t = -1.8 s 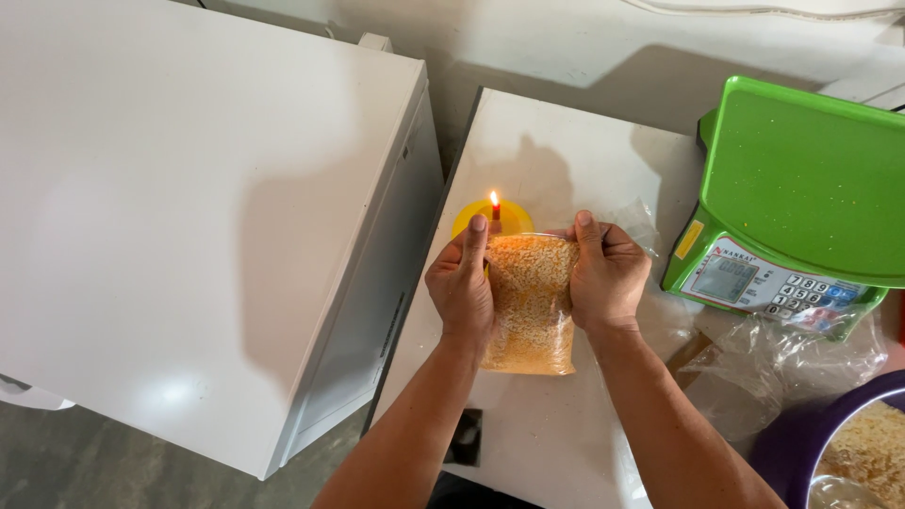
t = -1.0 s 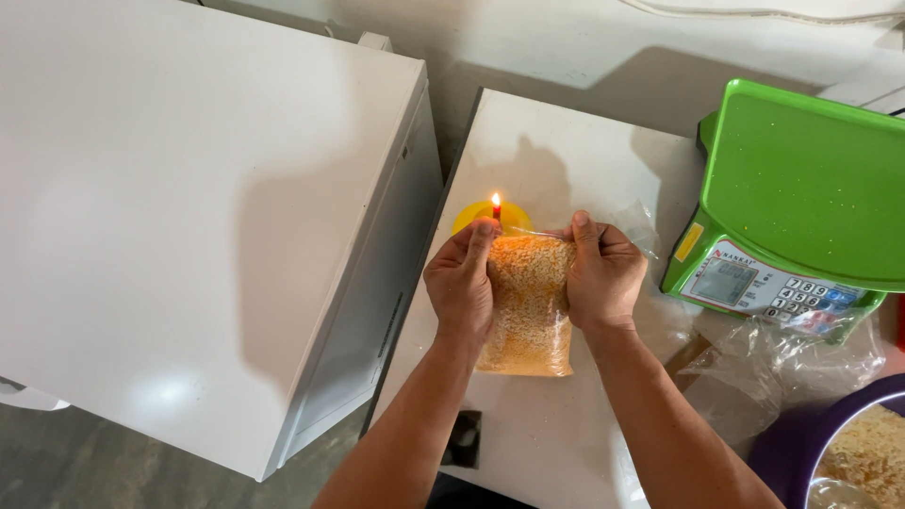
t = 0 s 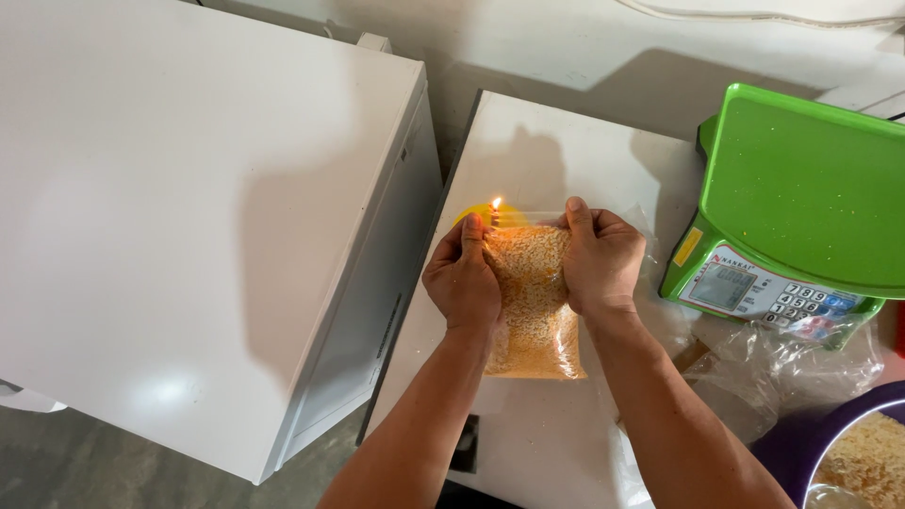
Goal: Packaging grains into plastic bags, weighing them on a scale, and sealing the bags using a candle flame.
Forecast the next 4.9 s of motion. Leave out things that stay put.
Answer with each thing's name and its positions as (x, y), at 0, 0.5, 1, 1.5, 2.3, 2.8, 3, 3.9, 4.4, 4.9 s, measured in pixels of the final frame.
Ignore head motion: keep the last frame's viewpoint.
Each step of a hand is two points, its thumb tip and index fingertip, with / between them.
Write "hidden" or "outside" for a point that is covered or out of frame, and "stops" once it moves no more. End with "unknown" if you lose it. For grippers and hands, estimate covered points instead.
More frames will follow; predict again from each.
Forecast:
clear plastic bag of yellow grains: (532, 300) (518, 295) (509, 296) (524, 329) (515, 327) (527, 323) (530, 327) (507, 332) (489, 321) (480, 319)
left hand: (469, 219)/(481, 219) (453, 218)/(464, 217) (442, 222)/(455, 223) (505, 257)/(502, 261) (517, 292)/(505, 256) (521, 273)/(514, 252) (505, 262)/(514, 256) (465, 257)/(482, 252) (444, 236)/(465, 245) (427, 233)/(447, 238)
right hand: (574, 200)/(560, 225) (557, 194)/(544, 220) (546, 199)/(535, 226) (556, 235)/(542, 254) (554, 233)/(540, 258) (573, 230)/(549, 247) (575, 235)/(556, 246) (556, 251)/(537, 252) (531, 229)/(518, 239) (523, 220)/(514, 232)

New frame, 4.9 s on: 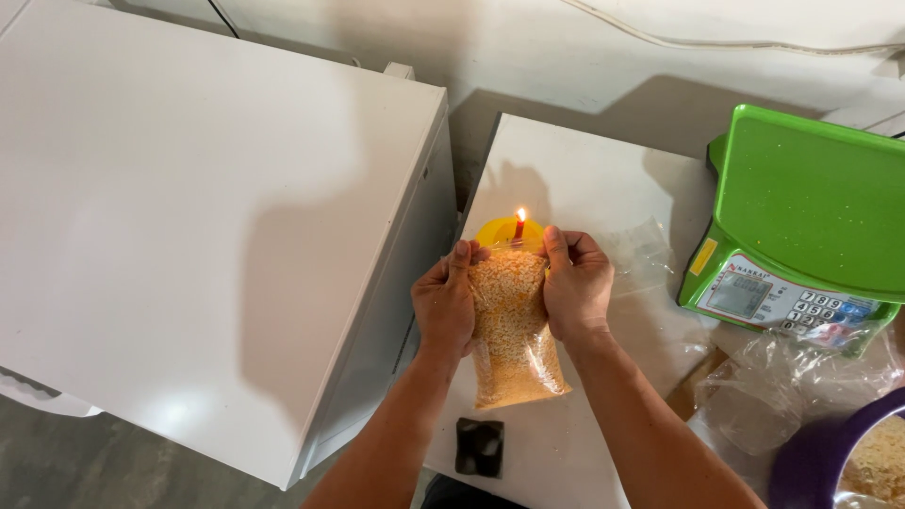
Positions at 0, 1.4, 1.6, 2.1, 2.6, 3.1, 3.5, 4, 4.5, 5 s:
clear plastic bag of yellow grains: (513, 327) (535, 311) (540, 309) (531, 311) (513, 306) (520, 313) (528, 326) (534, 333) (522, 327) (516, 320)
left hand: (462, 245)/(479, 249) (482, 223)/(503, 233) (488, 221)/(510, 234) (474, 223)/(495, 231) (456, 223)/(478, 233) (473, 235)/(492, 240) (487, 251)/(505, 254) (495, 259)/(512, 262) (473, 254)/(492, 261) (462, 250)/(482, 255)
right hand: (552, 231)/(543, 243) (570, 209)/(565, 223) (577, 208)/(572, 224) (566, 206)/(559, 222) (545, 203)/(539, 216) (566, 220)/(555, 235) (559, 248)/(552, 241) (561, 251)/(553, 242) (564, 245)/(553, 243) (552, 241)/(543, 241)

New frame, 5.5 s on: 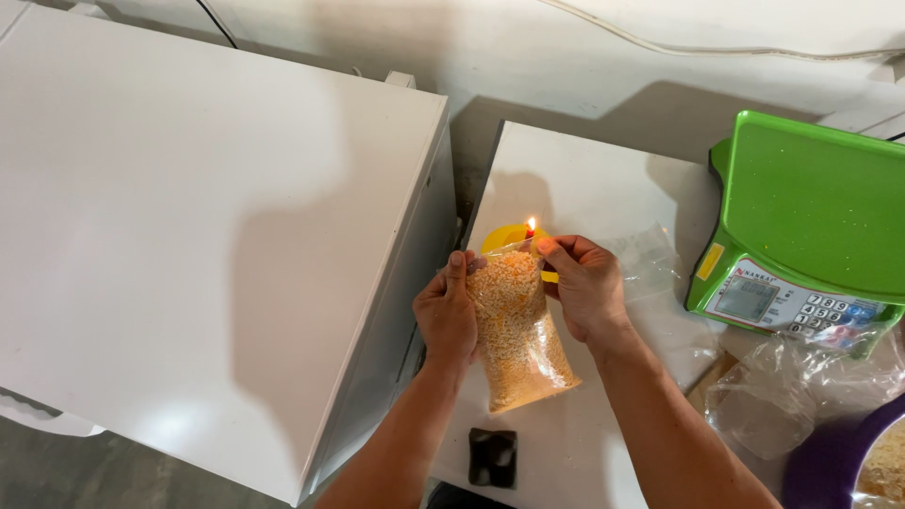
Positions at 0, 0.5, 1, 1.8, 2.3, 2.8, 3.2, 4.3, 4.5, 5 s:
clear plastic bag of yellow grains: (516, 327) (514, 325) (514, 324) (528, 329) (524, 356) (526, 362) (529, 362) (620, 412) (606, 432) (574, 382)
left hand: (455, 256)/(475, 258) (450, 258)/(469, 259) (450, 257)/(470, 259) (471, 258)/(492, 262) (478, 281)/(498, 287) (481, 287)/(502, 292) (481, 291)/(499, 289) (573, 318)/(555, 290) (587, 381)/(601, 337) (597, 409)/(534, 310)
right hand: (544, 241)/(538, 246) (538, 239)/(531, 248) (539, 237)/(532, 246) (566, 249)/(560, 255) (560, 274)/(552, 279) (595, 268)/(563, 278) (585, 281)/(563, 272) (633, 437)/(645, 307) (639, 453)/(607, 312) (604, 440)/(600, 305)

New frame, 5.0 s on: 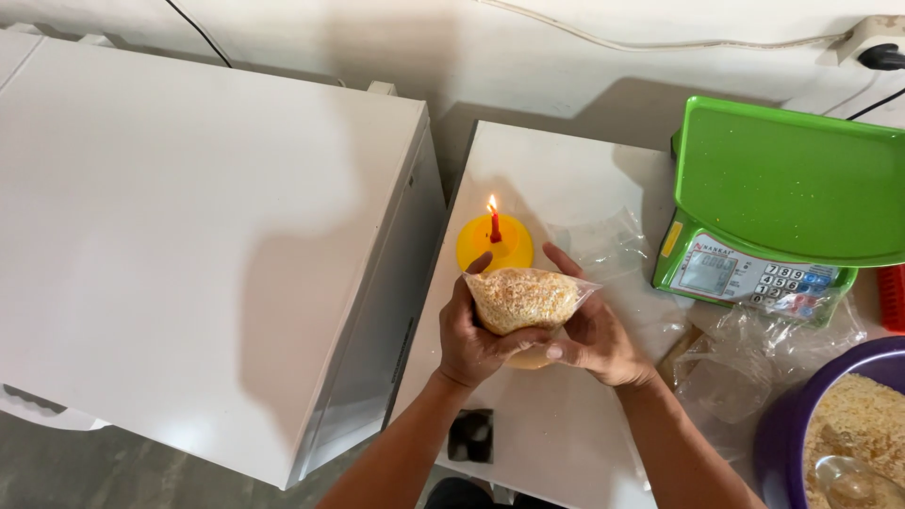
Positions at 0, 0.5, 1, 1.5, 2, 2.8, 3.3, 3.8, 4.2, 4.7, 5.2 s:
clear plastic bag of yellow grains: (526, 314) (517, 324) (521, 325) (525, 326) (528, 315) (536, 302) (540, 296) (536, 292) (531, 291) (536, 288) (542, 295)
left hand: (545, 334)/(489, 256) (485, 303)/(491, 275) (480, 286)/(486, 279) (483, 291)/(489, 278) (480, 269)/(481, 259) (481, 232)/(490, 233) (482, 225)/(492, 227) (477, 223)/(487, 225) (473, 221)/(482, 224) (481, 216)/(491, 220) (492, 246)/(500, 244)
right hand: (549, 356)/(550, 250) (559, 290)/(548, 280) (574, 270)/(559, 268) (580, 272)/(566, 265) (578, 249)/(560, 253) (573, 216)/(560, 228) (572, 206)/(561, 219) (567, 202)/(556, 216) (563, 202)/(552, 215) (571, 202)/(560, 216) (592, 224)/(579, 235)

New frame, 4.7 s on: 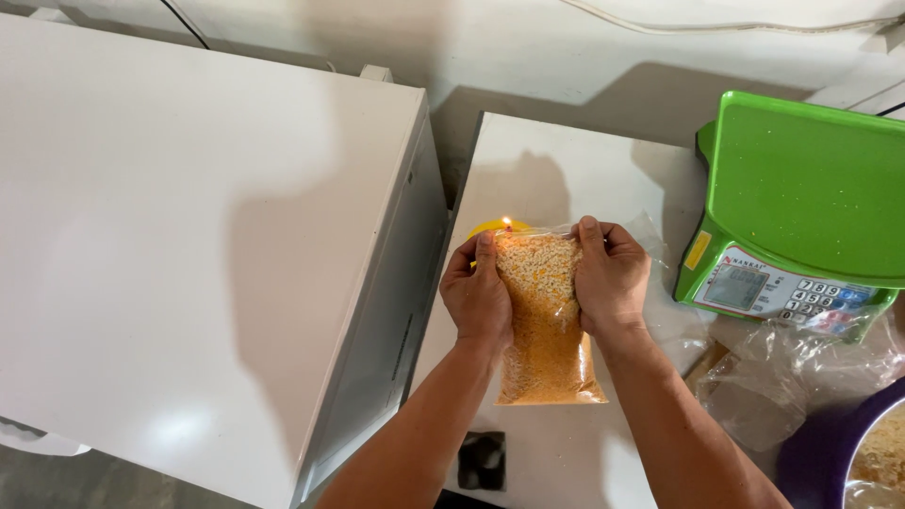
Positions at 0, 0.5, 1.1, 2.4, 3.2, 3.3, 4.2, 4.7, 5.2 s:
clear plastic bag of yellow grains: (543, 317) (551, 329) (552, 354) (530, 352) (523, 348) (523, 351) (506, 351) (513, 348) (522, 346)
left hand: (483, 235)/(494, 237) (496, 273)/(505, 268) (523, 306)/(526, 294) (484, 279)/(493, 275) (464, 275)/(478, 274) (461, 276)/(475, 275) (435, 283)/(449, 284) (443, 278)/(457, 279) (454, 274)/(469, 278)
right hand: (586, 221)/(572, 235) (610, 251)/(593, 260) (612, 282)/(594, 288) (569, 260)/(553, 273) (553, 260)/(540, 264) (550, 258)/(536, 265) (519, 252)/(510, 263) (525, 250)/(516, 258) (541, 247)/(530, 252)

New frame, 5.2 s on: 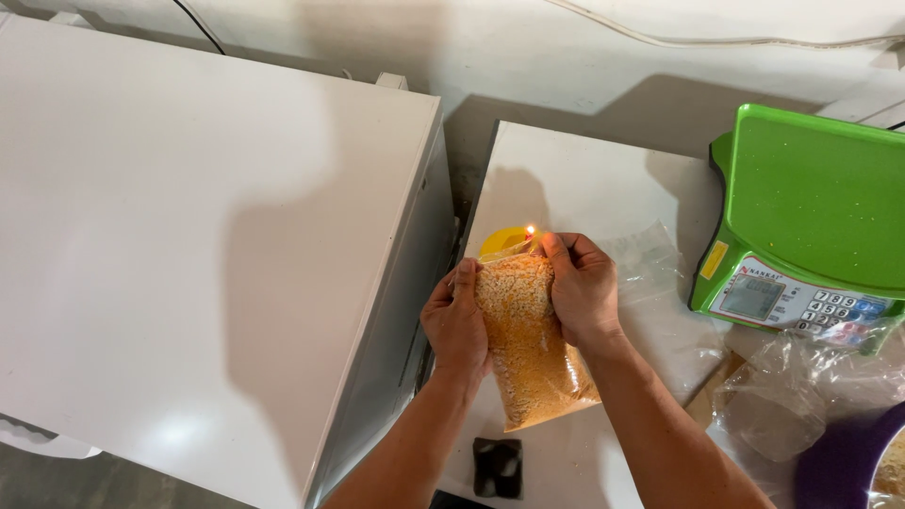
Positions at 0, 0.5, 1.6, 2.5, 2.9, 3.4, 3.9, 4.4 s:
clear plastic bag of yellow grains: (529, 335) (538, 337) (544, 386) (551, 362) (562, 353) (565, 345) (563, 342) (565, 338)
left hand: (463, 264)/(477, 268) (475, 260)/(488, 264) (487, 308)/(503, 308) (493, 280)/(506, 281) (500, 269)/(513, 270) (501, 261)/(514, 264) (497, 258)/(509, 260) (501, 253)/(513, 257)
right hand: (549, 238)/(538, 244) (564, 236)/(553, 247) (593, 274)/(558, 294) (585, 265)/(574, 268) (587, 250)/(580, 255) (585, 238)/(576, 247) (580, 236)/(571, 245) (585, 230)/(577, 241)

